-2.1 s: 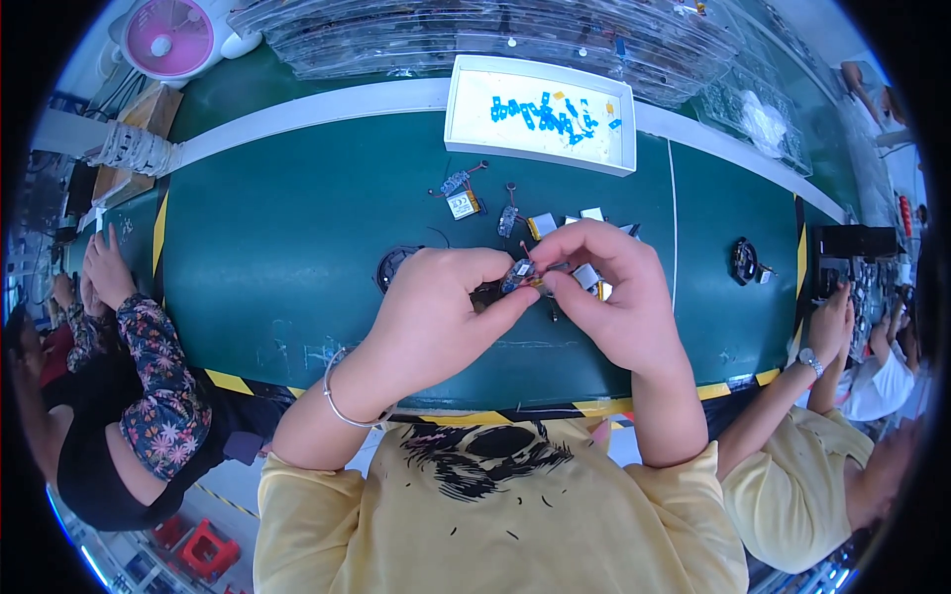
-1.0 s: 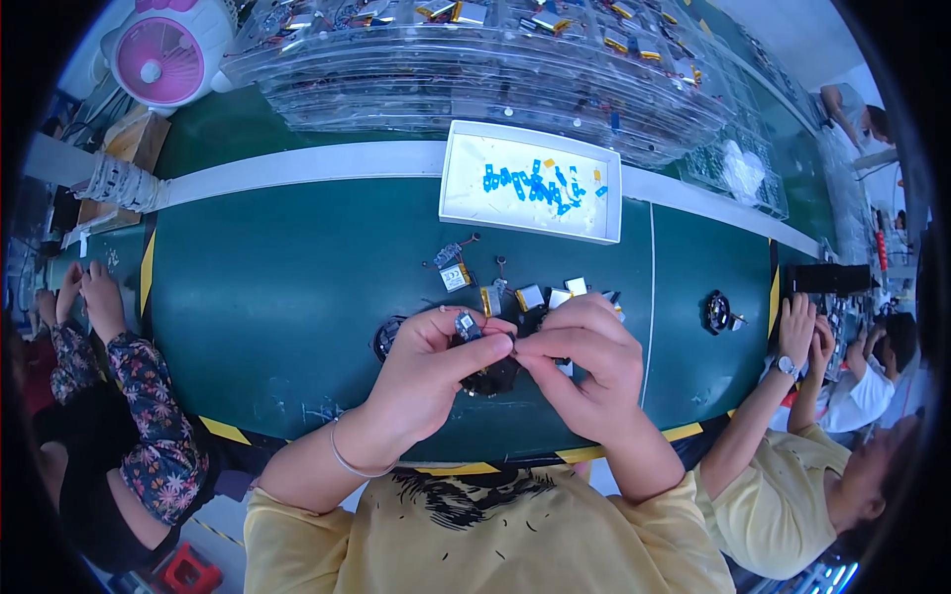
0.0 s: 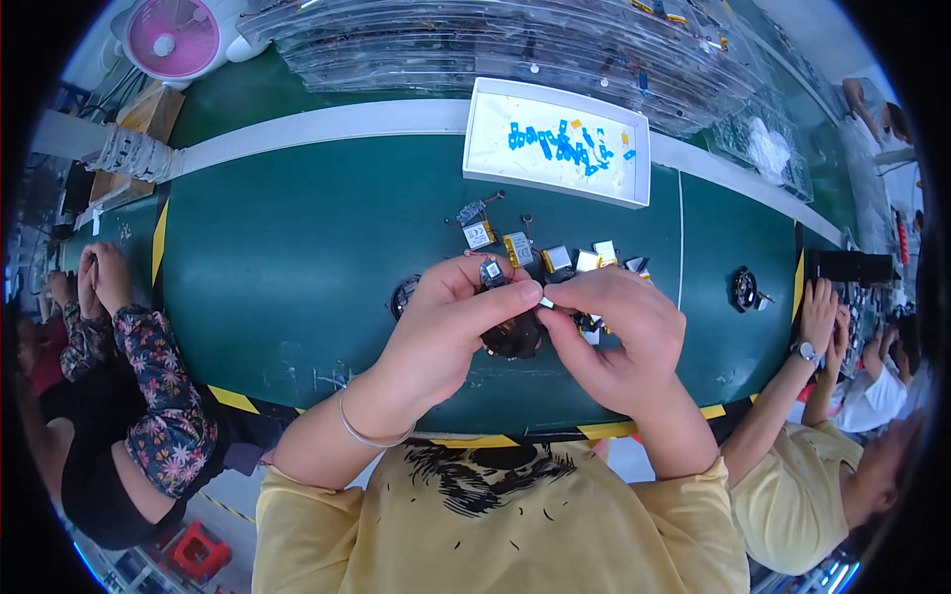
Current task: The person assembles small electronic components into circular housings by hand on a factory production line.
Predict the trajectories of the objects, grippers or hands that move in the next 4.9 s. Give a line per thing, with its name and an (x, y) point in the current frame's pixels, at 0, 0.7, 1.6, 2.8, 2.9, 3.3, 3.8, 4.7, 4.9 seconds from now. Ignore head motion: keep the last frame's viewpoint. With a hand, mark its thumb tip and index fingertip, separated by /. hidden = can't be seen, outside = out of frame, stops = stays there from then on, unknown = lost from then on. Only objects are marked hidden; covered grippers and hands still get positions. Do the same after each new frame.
round black watch housing: (513, 334) (539, 327) (535, 329) (723, 233) (738, 242) (754, 265) stops
small circuit board with battery: (492, 272) (562, 274) (564, 277) (735, 201) (736, 213) (760, 239) stops
round black watch housing: (407, 297) (407, 297) (407, 297) (407, 297) (407, 297) (407, 297) (407, 297) (532, 290) (540, 289)
small circuit board with battery: (474, 221) (474, 221) (474, 221) (474, 221) (472, 227) (520, 242) (574, 267) (621, 307) (616, 321)
left hand: (530, 288)/(531, 282) (526, 318)/(545, 279) (523, 318)/(542, 277) (460, 220)/(465, 199) (458, 221)/(458, 207) (504, 250)/(501, 236) (400, 302)/(375, 271) (544, 292)/(563, 260) (543, 290)/(559, 255)
right hand: (550, 309)/(558, 294) (570, 317)/(576, 301) (564, 311)/(561, 301) (746, 233)/(747, 220) (762, 235)/(760, 221) (616, 279)/(639, 245) (596, 277)/(600, 268) (607, 310)/(616, 294) (591, 318)/(609, 309)

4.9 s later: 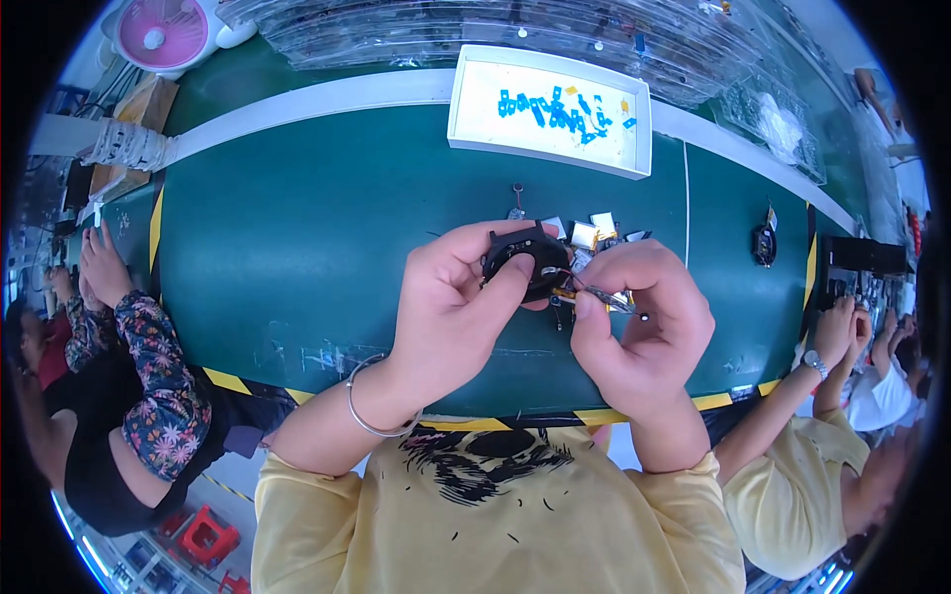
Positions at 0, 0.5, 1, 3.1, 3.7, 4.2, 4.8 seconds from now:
round black watch housing: (526, 264) (521, 275) (516, 273) (473, 277) (441, 278) (462, 296) (477, 309)
small circuit board with battery: (606, 298) (595, 302) (590, 310) hidden hidden hidden (690, 263)
left hand: (525, 264)/(544, 226) (514, 279)/(532, 227) (523, 284)/(533, 243) (469, 269)/(478, 246) (447, 277)/(450, 255) (462, 279)/(460, 267) (465, 297)/(480, 280)
right hand: (578, 295)/(598, 284) (556, 290)/(577, 286) (551, 294)/(562, 290) (525, 295)/(533, 280) unknown

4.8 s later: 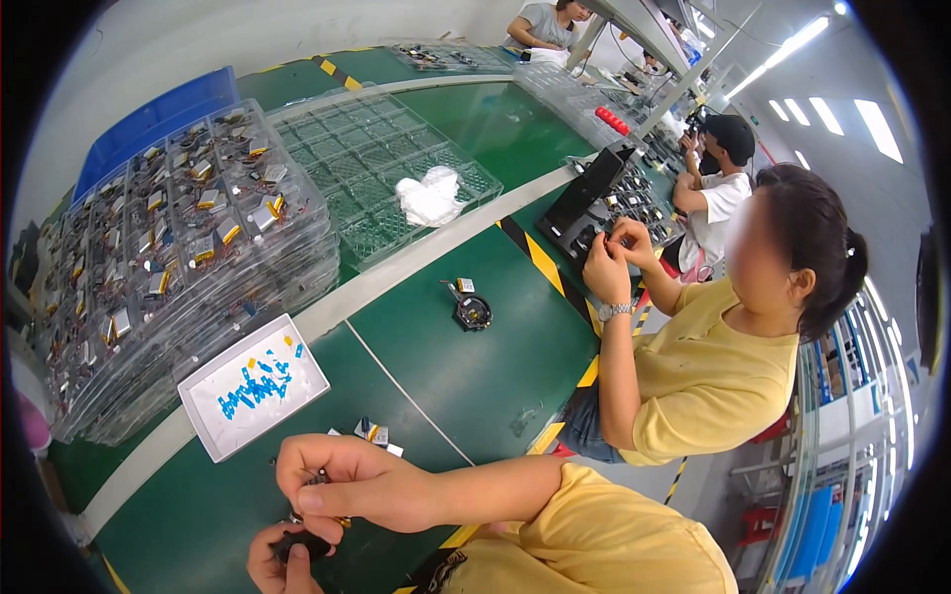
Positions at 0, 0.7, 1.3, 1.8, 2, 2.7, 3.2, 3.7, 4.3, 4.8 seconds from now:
right hand: (306, 499)/(306, 503) (298, 492)/(298, 491) (304, 512)/(298, 502) (306, 515)/(302, 505) stops

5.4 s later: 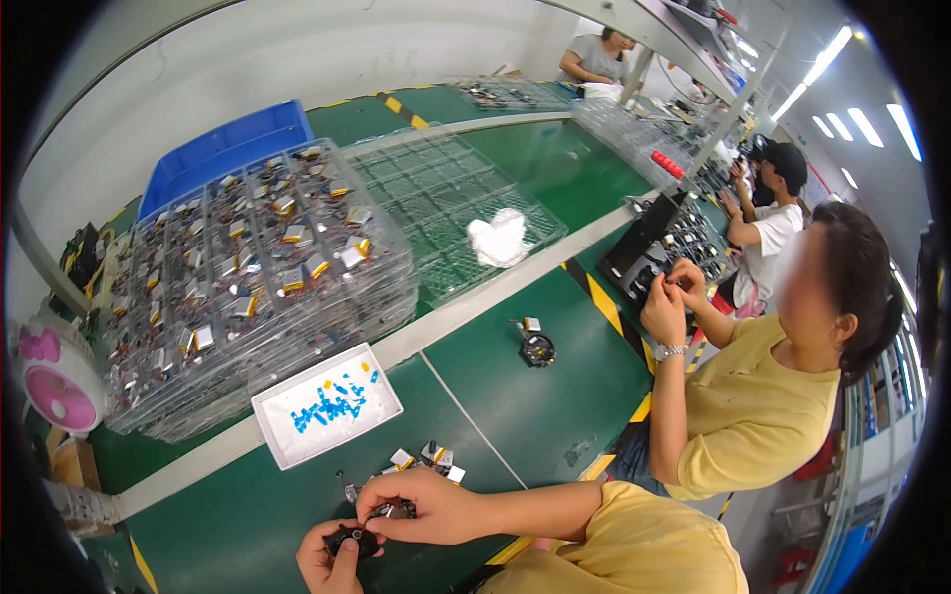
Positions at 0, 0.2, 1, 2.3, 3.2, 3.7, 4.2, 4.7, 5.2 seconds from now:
round black watch housing: (351, 544) (347, 543) (344, 546) (328, 544) (327, 539) (294, 503) (309, 507) (357, 529) (364, 538)
small circuit board with battery: (392, 509) (386, 510) (388, 513) (376, 515) (374, 512) (364, 485) (390, 489) (396, 524) (393, 523)
left hand: (347, 538)/(347, 523) (344, 538)/(347, 522) (343, 538)/(347, 527) (320, 535)/(324, 526) (318, 529)/(320, 515) (289, 497)/(284, 479) (301, 507)/(295, 481) (353, 529)/(336, 496) (364, 535)/(361, 516)
right hand: (373, 526)/(367, 518) (368, 524)/(364, 520) (371, 529)/(361, 523) (363, 530)/(363, 522) (361, 529)/(355, 518) (355, 504)/(344, 490) (363, 503)/(353, 490) (376, 522)/(364, 518) (378, 525)/(370, 520)

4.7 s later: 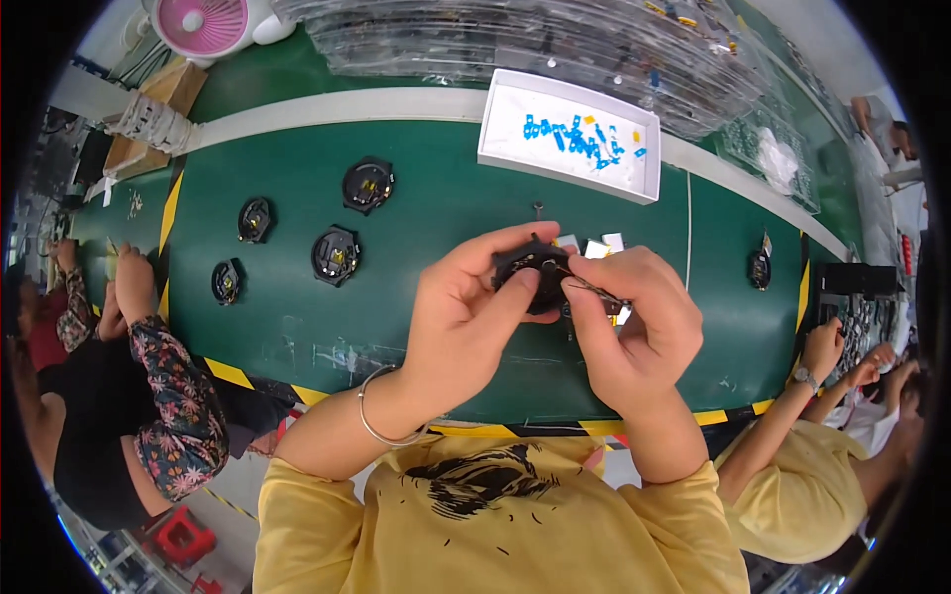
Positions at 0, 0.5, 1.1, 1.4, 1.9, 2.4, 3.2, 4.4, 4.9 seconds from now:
round black watch housing: (532, 276) (534, 293) (529, 294) (529, 295) (532, 297) (529, 298) (528, 300) (524, 290) (505, 282)
small circuit board with battery: (606, 300) (610, 297) (608, 307) (601, 311) (603, 310) (594, 315) (597, 323) hidden (573, 283)
left hand: (528, 273)/(543, 221) (539, 288)/(558, 263) (528, 286)/(550, 259) (528, 292)/(549, 260) (526, 295)/(551, 265) (527, 298)/(551, 267) (525, 302)/(551, 272) (535, 298)/(552, 258) (529, 266)/(542, 260)
right hand: (576, 282)/(578, 264) (578, 287)/(586, 272) (577, 293)/(582, 279) (573, 294)/(574, 284) (573, 295)/(577, 282) (571, 301)/(571, 290) (572, 299)/(576, 285) (565, 294)/(562, 278) (559, 292)/(561, 269)

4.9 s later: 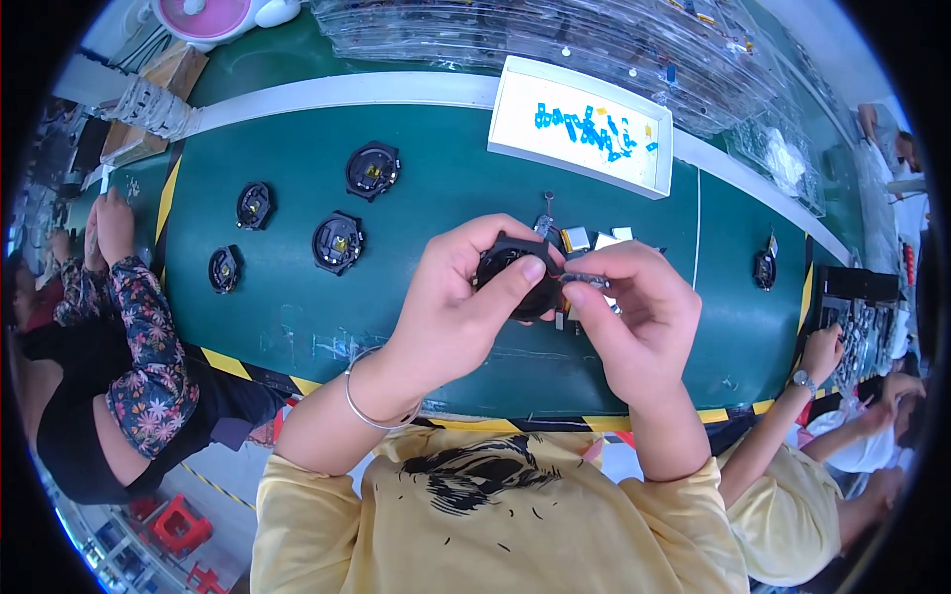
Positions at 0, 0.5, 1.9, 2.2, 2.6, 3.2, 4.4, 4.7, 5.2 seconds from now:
round black watch housing: (517, 278) (523, 295) (509, 319) (492, 314) (472, 310) (475, 302) (483, 308) (488, 307) (476, 298)
small circuit board with battery: (587, 281) (588, 284) (513, 276) (511, 267) (474, 251) (470, 237) (477, 253) (480, 243) (474, 235)
left hand: (543, 262)/(556, 256) (536, 287)/(551, 275) (526, 302)/(528, 310) (512, 291)/(519, 304) (488, 277)/(494, 273) (483, 267)/(484, 251) (500, 290)/(504, 280) (507, 279)/(508, 272) (483, 252)/(486, 242)
right hand: (571, 289)/(576, 266) (574, 293)/(575, 269) (542, 288)/(536, 265) (551, 286)/(547, 269) (529, 301)/(525, 275) (534, 308)/(542, 293) (567, 153)/(565, 144) (578, 155)/(575, 148) (529, 301)/(535, 275)

